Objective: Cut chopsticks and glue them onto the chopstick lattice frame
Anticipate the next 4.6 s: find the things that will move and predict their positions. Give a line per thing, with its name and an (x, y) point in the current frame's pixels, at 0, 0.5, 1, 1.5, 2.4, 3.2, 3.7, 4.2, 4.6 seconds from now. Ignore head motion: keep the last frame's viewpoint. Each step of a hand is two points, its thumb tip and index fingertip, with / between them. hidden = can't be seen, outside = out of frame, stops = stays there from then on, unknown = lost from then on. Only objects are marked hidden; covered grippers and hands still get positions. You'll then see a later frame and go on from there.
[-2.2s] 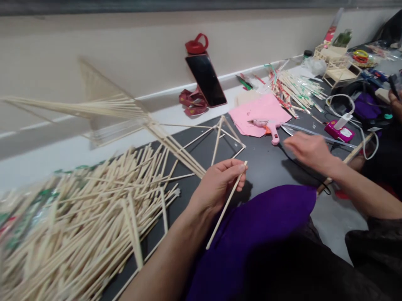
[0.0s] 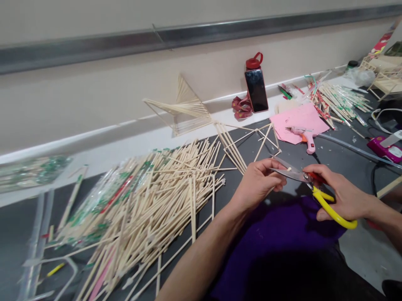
single wooden chopstick: (275, 185) (277, 184) (270, 190) (279, 178) (223, 162) hidden hidden hidden hidden
scissors with yellow and red handles: (312, 186) (312, 185) (308, 182) (308, 179) hidden (209, 126) hidden (207, 140) (210, 139)
left hand: (203, 183)/(203, 177) (206, 185)/(205, 178) (206, 182)/(206, 176) (204, 181)/(208, 177) (156, 157)/(151, 158) (149, 155)/(140, 153) (146, 157)/(144, 156) (144, 156)/(145, 153) (146, 154)/(147, 151)
right hand: (233, 214)/(222, 176) (228, 205)/(220, 178) (230, 190)/(217, 176) (221, 198)/(217, 174) (171, 189)/(173, 151) (157, 182)/(159, 152) (159, 186)/(158, 153) (174, 171)/(164, 160) (174, 170)/(166, 157)

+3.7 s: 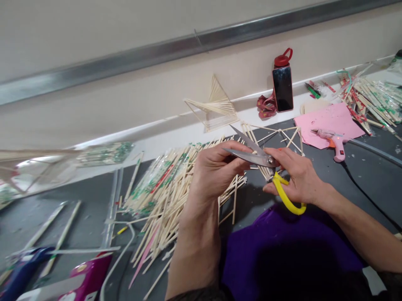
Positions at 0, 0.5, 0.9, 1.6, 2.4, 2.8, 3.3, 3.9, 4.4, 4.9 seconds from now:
scissors with yellow and red handles: (273, 167) (275, 164) (276, 162) (277, 166) (278, 165) (279, 167) (280, 164) (281, 167) (282, 164) (282, 163)
left hand: (173, 159)/(171, 159) (171, 158)/(171, 155) (172, 156)/(173, 153) (178, 157)/(179, 159) (176, 157)/(179, 157) (178, 158)/(180, 164) (181, 158)/(179, 157) (181, 157)/(181, 163) (178, 156)/(180, 161) (181, 155)/(181, 166)
right hand: (182, 189)/(183, 155) (197, 175)/(187, 162) (197, 173)/(189, 159) (188, 183)/(187, 161) (190, 181)/(189, 158) (190, 183)/(188, 161) (197, 175)/(191, 162) (190, 184)/(190, 159) (200, 174)/(193, 162) (192, 181)/(191, 155)

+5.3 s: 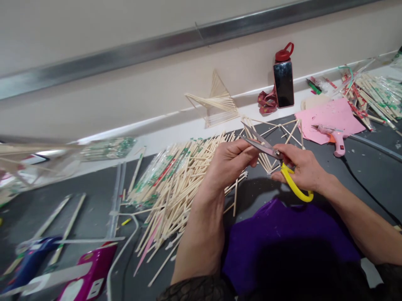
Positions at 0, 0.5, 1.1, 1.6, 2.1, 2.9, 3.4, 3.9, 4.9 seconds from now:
scissors with yellow and red handles: (280, 160) (281, 157) (282, 160) (282, 159) (281, 157) (282, 161) (282, 158) (283, 161) (369, 146)
left hand: (182, 150)/(180, 164) (181, 151)/(183, 151) (183, 151)/(181, 162) (181, 152)/(179, 166) (182, 152)/(182, 153) (182, 151)/(183, 160) (181, 151)/(183, 155) (186, 151)/(185, 161) (181, 145)/(186, 147)
right hand: (191, 177)/(190, 155) (201, 168)/(193, 157) (191, 178)/(190, 153) (200, 172)/(192, 157) (202, 168)/(194, 156) (198, 173)/(191, 157) (201, 169)/(193, 158) (194, 176)/(191, 153) (243, 150)/(253, 134)

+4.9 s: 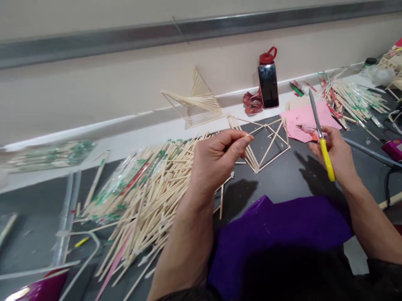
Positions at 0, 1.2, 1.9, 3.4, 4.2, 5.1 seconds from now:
single wooden chopstick: (244, 146) (260, 158) (266, 160) (266, 157) (297, 214) (284, 166)
scissors with yellow and red handles: (321, 139) (396, 142) (399, 178) (375, 158) (292, 144) (292, 144)
left hand: (167, 143)/(172, 145) (181, 149)/(183, 150) (186, 153)/(186, 153) (186, 152)/(188, 154) (218, 207)/(222, 205) (190, 151)/(188, 154)
right hand: (226, 147)/(235, 132) (271, 141)/(275, 130) (272, 166)/(277, 159) (265, 152)/(263, 148) (169, 166)/(170, 177) (198, 164)/(203, 171)

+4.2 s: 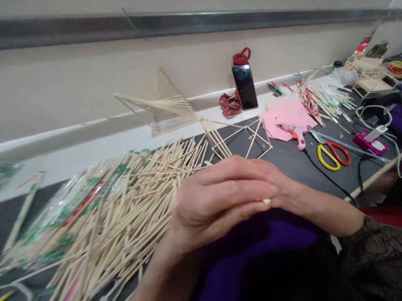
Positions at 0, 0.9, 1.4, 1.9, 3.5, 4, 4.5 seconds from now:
single wooden chopstick: (266, 201) (256, 158) (250, 157) (256, 160) (197, 144) (192, 144) (194, 145)
pink hot glue gun: (295, 132) (295, 132) (295, 132) (297, 128) (212, 108) (191, 110) (188, 112)
left hand: (193, 206)/(197, 204) (168, 153)/(166, 156) (175, 154)/(173, 156) (180, 156)/(176, 158) (129, 136)/(124, 138) (130, 140)/(124, 143) (136, 141)/(129, 144)
right hand: (147, 171)/(149, 182) (179, 165)/(184, 172) (192, 154)/(192, 159) (218, 145)/(220, 146) (159, 120)/(164, 129) (146, 120)/(151, 130) (146, 121)/(151, 131)

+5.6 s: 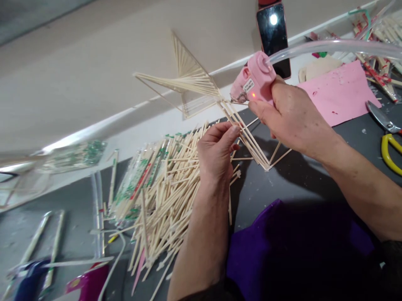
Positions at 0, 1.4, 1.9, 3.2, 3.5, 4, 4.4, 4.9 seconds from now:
right hand: (170, 100)/(182, 114) (167, 102)/(175, 116) (168, 100)/(172, 113) (166, 102)/(172, 113) (170, 103)/(171, 113) (169, 104)/(172, 114) (170, 104)/(170, 111) (171, 106)/(174, 115)

